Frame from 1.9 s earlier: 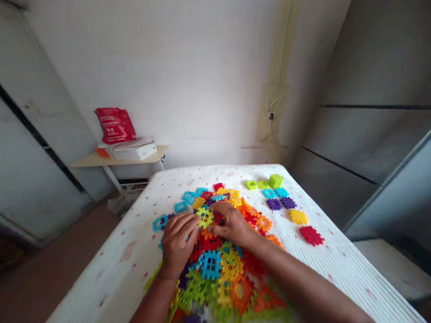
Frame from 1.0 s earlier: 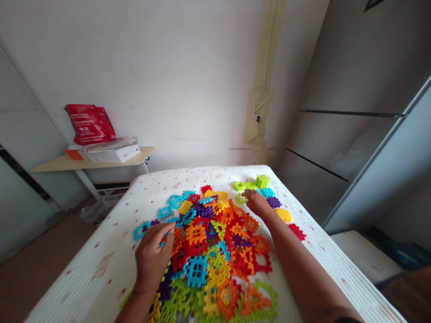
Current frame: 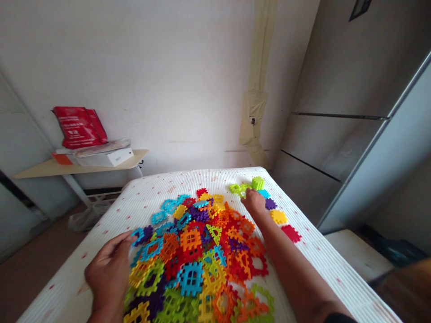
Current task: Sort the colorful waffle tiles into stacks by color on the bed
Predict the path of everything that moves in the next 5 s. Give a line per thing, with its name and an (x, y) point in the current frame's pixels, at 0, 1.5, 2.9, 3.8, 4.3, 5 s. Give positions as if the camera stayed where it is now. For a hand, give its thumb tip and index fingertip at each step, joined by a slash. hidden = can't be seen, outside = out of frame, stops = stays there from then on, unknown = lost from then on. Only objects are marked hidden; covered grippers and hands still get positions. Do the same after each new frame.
green waffle tile with large hole: (150, 276) (150, 276) (153, 285) (171, 239) (176, 235) (172, 245)
left hand: (132, 235)/(129, 231) (140, 239)/(143, 236) (148, 276)/(154, 277) (164, 238)/(160, 236) (167, 237)/(163, 244) (167, 239)/(166, 233)
right hand: (244, 198)/(247, 195) (242, 188)/(246, 188) (247, 180)/(248, 179) (182, 243)/(182, 229) (178, 245)/(180, 231) (184, 244)/(172, 237)

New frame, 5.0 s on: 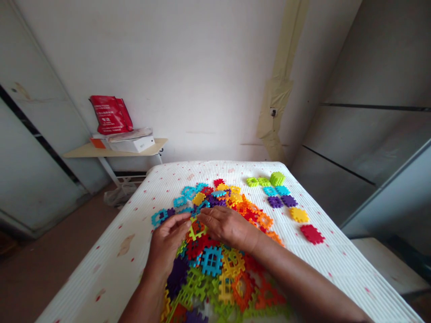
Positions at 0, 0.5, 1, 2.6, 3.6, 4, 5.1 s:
green waffle tile with large hole: (196, 228) (198, 216) (241, 176) (253, 181) stops
blue window waffle tile: (189, 192) (189, 192) (189, 192) (180, 202) (180, 194) (195, 204) (204, 212)
left hand: (192, 222)/(190, 216) (191, 221)/(187, 220) (181, 217)/(178, 213) (175, 207)/(178, 204) (175, 193)/(178, 196) (189, 208)/(183, 197) (200, 218)/(194, 212)
right hand: (207, 228)/(196, 220) (203, 230)/(201, 212) (240, 182)/(244, 178) (246, 194)/(248, 192) (243, 195)/(244, 193) (223, 206)/(219, 201) (205, 227)/(205, 208)

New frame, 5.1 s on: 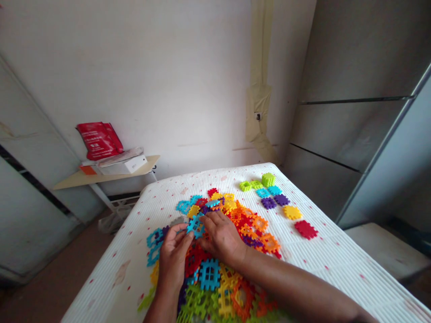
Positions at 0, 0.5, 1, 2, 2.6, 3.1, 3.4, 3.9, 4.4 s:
blue window waffle tile: (196, 225) (258, 187) (261, 190) stops
blue waffle tile with round hole: hidden hidden hidden (156, 253) (156, 253) (156, 251) (155, 239) (173, 231) (188, 235)
left hand: (193, 232)/(187, 227) (151, 237)/(144, 231) (154, 238)/(147, 235) (155, 233)/(154, 229) (143, 247)/(144, 247) (150, 268)/(154, 260) (150, 255)/(148, 250) (164, 239)/(162, 232) (180, 240)/(181, 231)
right hand: (199, 240)/(197, 221) (258, 191)/(261, 189) (263, 194)/(265, 194) (259, 188)/(261, 187) (260, 184)/(260, 182) (258, 183)/(258, 183) (256, 184)/(256, 183) (227, 203)/(225, 202) (205, 230)/(201, 225)

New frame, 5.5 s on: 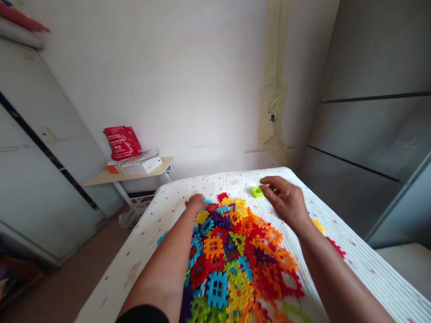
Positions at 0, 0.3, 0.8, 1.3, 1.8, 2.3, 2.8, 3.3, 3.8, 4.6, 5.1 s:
blue waffle tile with small openings: (205, 202) (202, 202) (209, 233) (202, 230) (206, 231) (266, 191) (276, 199) stops
solid blue waffle tile: (224, 209) (224, 209) (224, 209) (224, 209) (224, 209) (224, 209) (224, 209) (224, 209) (224, 209) (224, 207) (218, 218)
left hand: (207, 201)/(204, 197) (205, 201)/(203, 199) (204, 229)/(202, 227) (195, 231)/(195, 226) (201, 234)/(198, 232) (155, 243)/(153, 239) (146, 254)/(144, 252) (150, 254)/(147, 253) (169, 243)/(169, 239) (225, 202)/(222, 195) (216, 227)/(218, 206)
right hand: (263, 186)/(260, 185) (261, 187)/(258, 186) (237, 211)/(233, 209) (211, 244)/(211, 227) (211, 244)/(209, 227) (265, 196)/(269, 194) (278, 202)/(282, 201) (277, 202)/(282, 201) (274, 199)/(279, 197) (267, 197)/(267, 199) (252, 201)/(251, 201)

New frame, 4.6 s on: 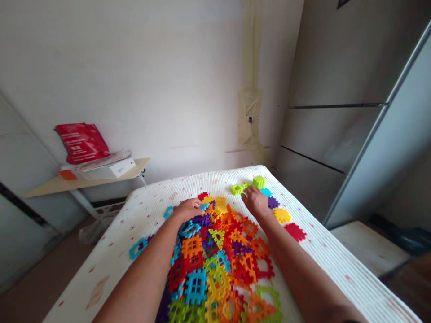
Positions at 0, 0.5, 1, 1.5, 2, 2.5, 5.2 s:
solid blue waffle tile: (203, 206) (197, 218) (192, 225) (192, 225) (191, 226) (188, 232) (264, 192)
left hand: (204, 201)/(202, 195) (195, 226)/(196, 206) (191, 236)/(188, 216) (185, 238)/(185, 221) (179, 232)/(179, 223) (180, 233)/(176, 223) unknown
right hand: (244, 193)/(245, 196) (230, 199)/(230, 198) (208, 217)/(204, 217) (198, 232)/(194, 220) (195, 239)/(194, 218) (189, 247)/(189, 226) (265, 196)/(269, 192)

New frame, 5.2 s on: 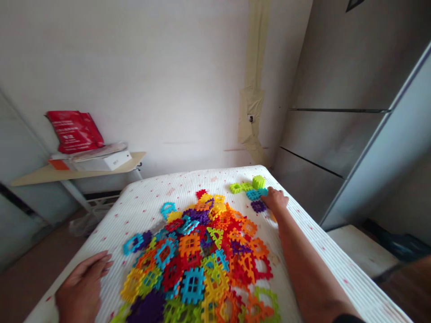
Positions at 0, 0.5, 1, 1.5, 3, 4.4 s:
blue window waffle tile: (189, 226) (189, 226) (189, 226) (189, 226) (189, 226) (185, 243)
right hand: (265, 196)/(269, 192) (256, 187)/(260, 181) (248, 185)/(250, 180) (248, 186)/(249, 180) (253, 186)/(252, 180) (191, 260)/(182, 234)

